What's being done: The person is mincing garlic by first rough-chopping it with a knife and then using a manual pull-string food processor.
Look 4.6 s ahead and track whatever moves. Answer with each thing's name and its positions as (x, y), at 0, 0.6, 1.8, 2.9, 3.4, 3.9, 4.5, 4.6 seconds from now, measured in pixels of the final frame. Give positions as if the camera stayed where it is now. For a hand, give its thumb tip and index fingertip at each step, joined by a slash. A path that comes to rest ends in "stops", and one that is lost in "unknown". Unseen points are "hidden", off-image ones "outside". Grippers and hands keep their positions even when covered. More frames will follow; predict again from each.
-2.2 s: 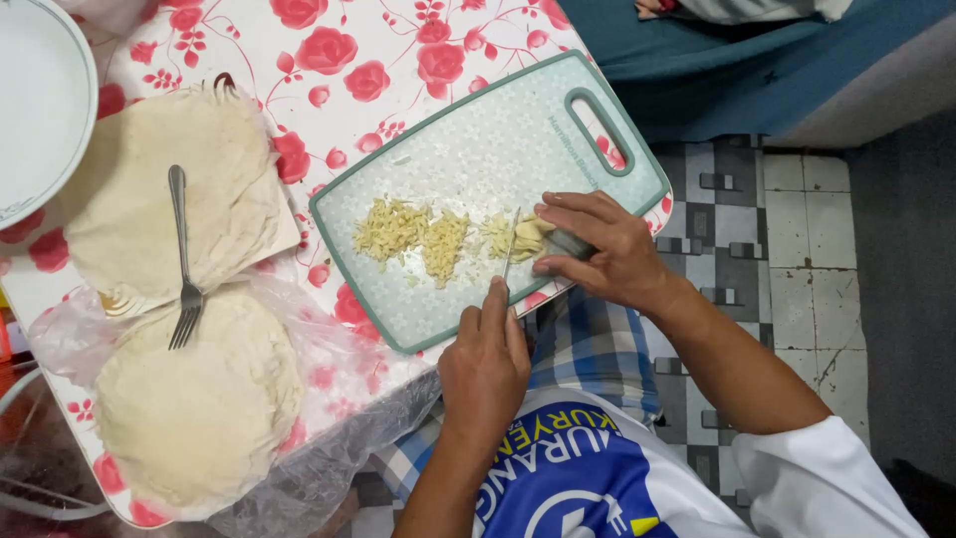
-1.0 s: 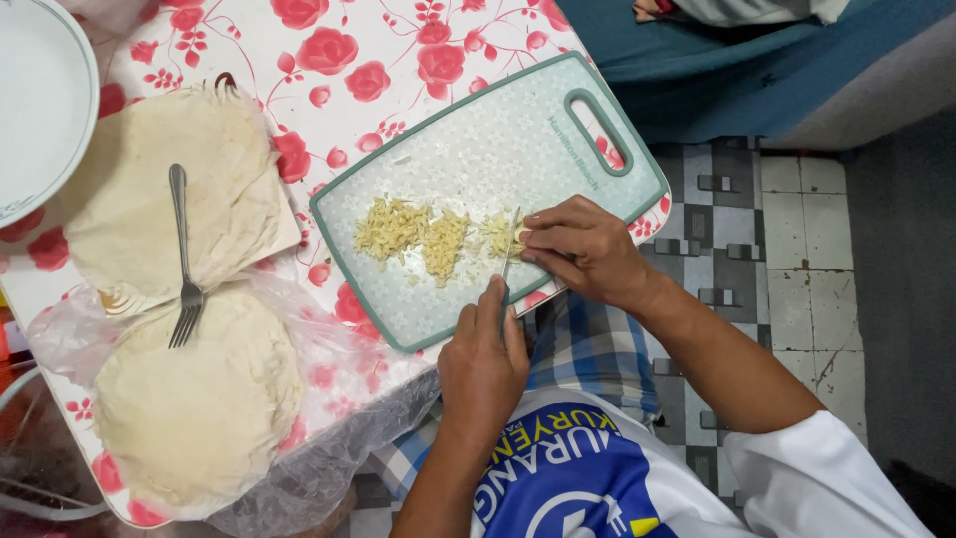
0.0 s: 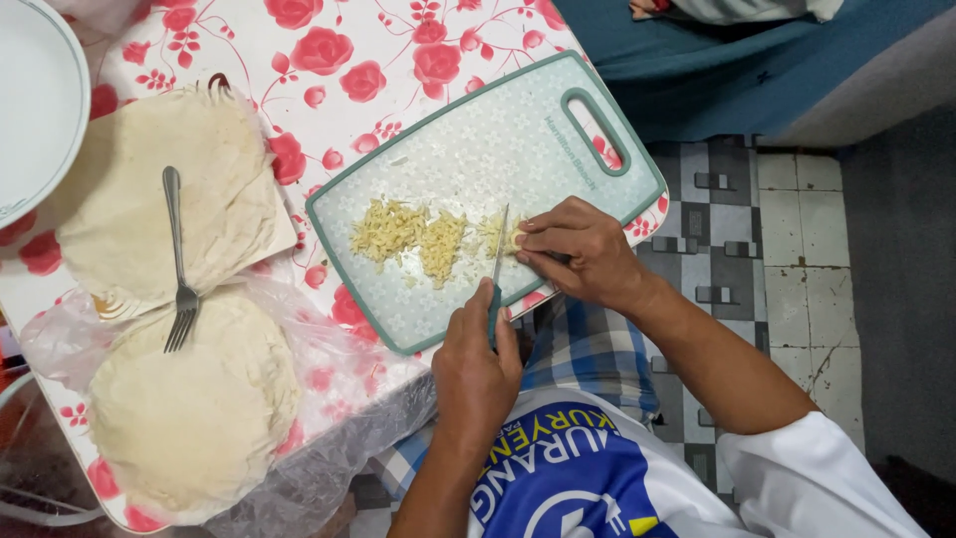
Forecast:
left hand: (502, 311)/(488, 279) (515, 315)/(504, 280) stops

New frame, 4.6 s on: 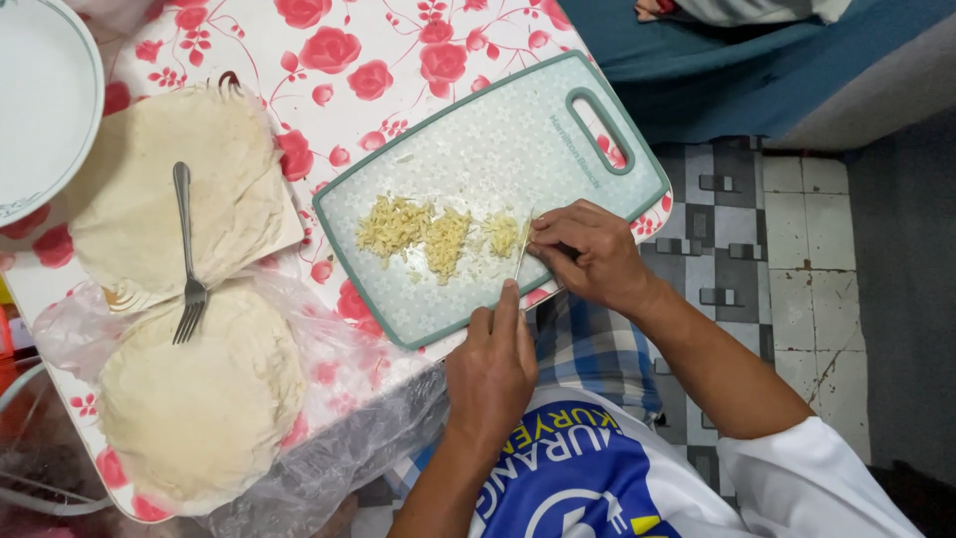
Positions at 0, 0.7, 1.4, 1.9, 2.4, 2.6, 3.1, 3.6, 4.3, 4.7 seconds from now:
small kitchen knife: (518, 269) (504, 272) (504, 268) (503, 269) (504, 273) (503, 273) (507, 271) (495, 275) (500, 271) (504, 269)
left hand: (521, 316)/(513, 281) (511, 316)/(500, 284) (511, 314)/(500, 280) (510, 315)/(499, 280) (513, 323)/(500, 291) (514, 319)/(501, 284) (514, 315)/(504, 283) (501, 318)/(490, 286) (503, 310)/(495, 277) (512, 311)/(501, 279)
right hand: (528, 242)/(531, 241) (518, 242)/(518, 242) stops

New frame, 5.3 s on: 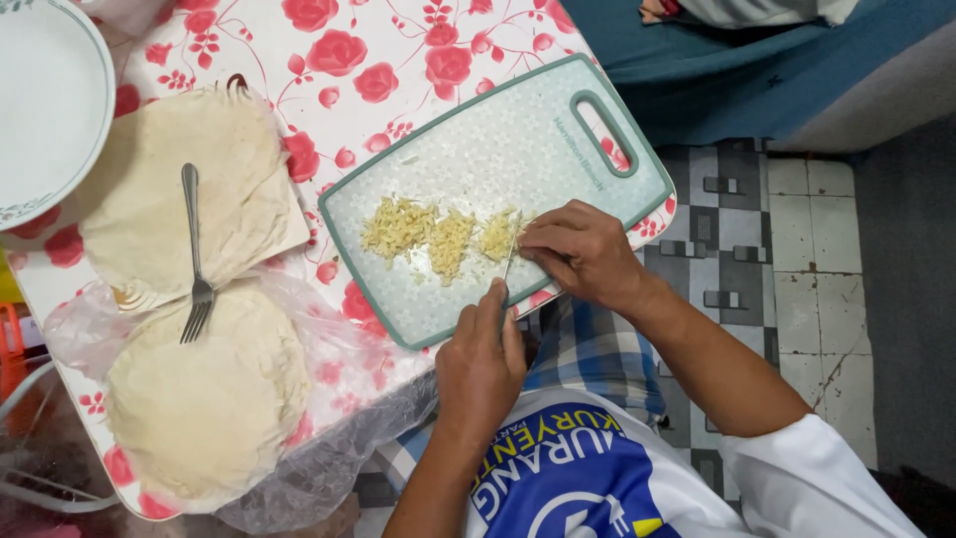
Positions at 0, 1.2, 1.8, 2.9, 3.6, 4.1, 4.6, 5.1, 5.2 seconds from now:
bunch of garlic slices: (518, 236) (522, 236) (523, 235) (540, 240) (532, 238) (528, 239) stops
right hand: (522, 245)/(517, 243) (525, 245)/(522, 242) (525, 245)/(525, 248) (553, 258)/(543, 228) (547, 240)/(540, 229) (539, 246)/(530, 242) (525, 254)/(520, 243) (529, 247)/(521, 249) (529, 246)/(523, 247)

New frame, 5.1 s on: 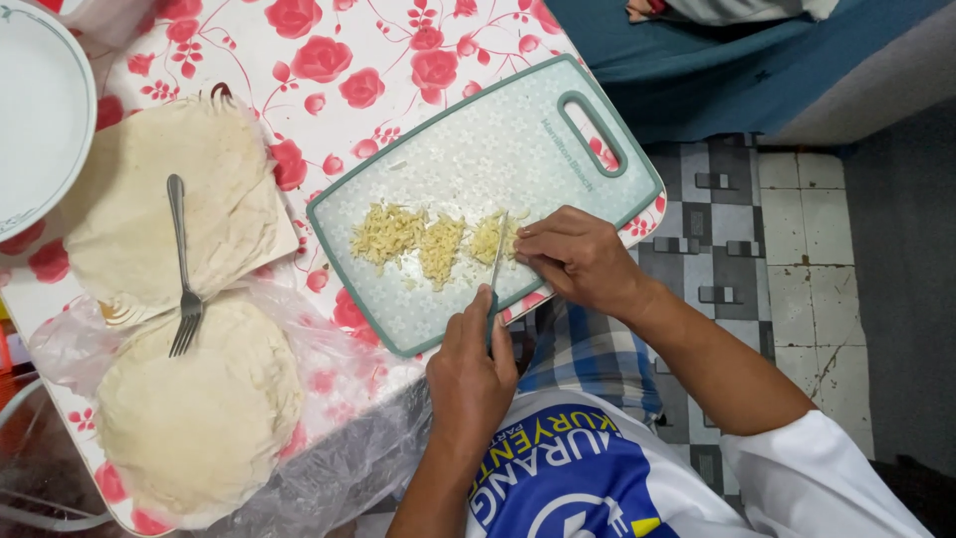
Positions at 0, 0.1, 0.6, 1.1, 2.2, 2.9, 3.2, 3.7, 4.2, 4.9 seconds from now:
small kitchen knife: (494, 276) (493, 276) (495, 275) (501, 274) (508, 281) (505, 277) (511, 280) (500, 283) (513, 280) (514, 279)
left hand: (499, 318)/(490, 286) (499, 320)/(488, 288) (498, 321)/(490, 289) (505, 315)/(496, 283) (511, 326)/(502, 292) (511, 323)/(499, 290) (516, 326)/(505, 294) (506, 325)/(495, 293) (515, 324)/(507, 291) (517, 325)/(509, 292)

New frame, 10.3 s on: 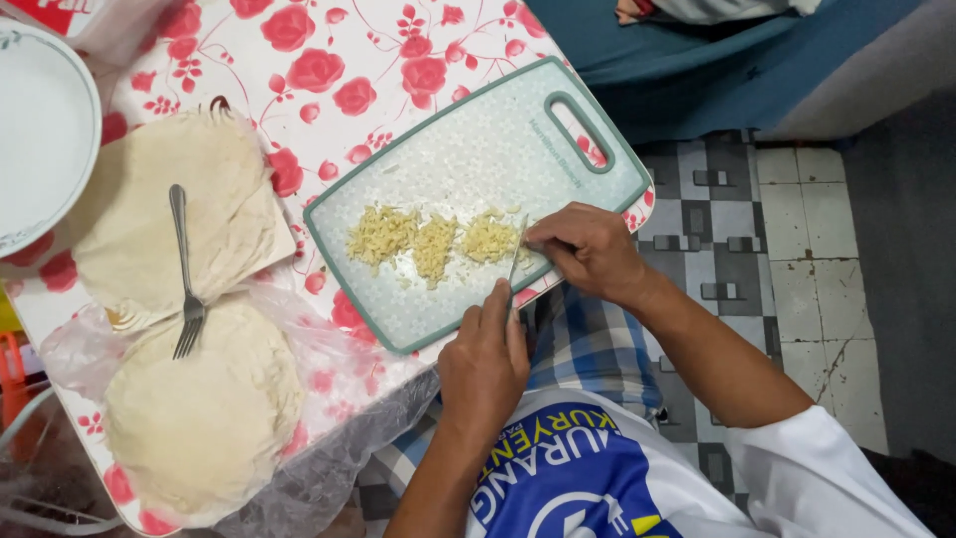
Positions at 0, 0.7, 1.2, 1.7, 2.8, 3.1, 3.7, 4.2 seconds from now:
right hand: (533, 234)/(525, 241) (519, 243)/(513, 240) (561, 225)/(539, 221) (534, 229)/(527, 226) (524, 237)/(521, 239) (524, 235)/(519, 241) (532, 234)/(524, 241) (542, 236)/(533, 237)

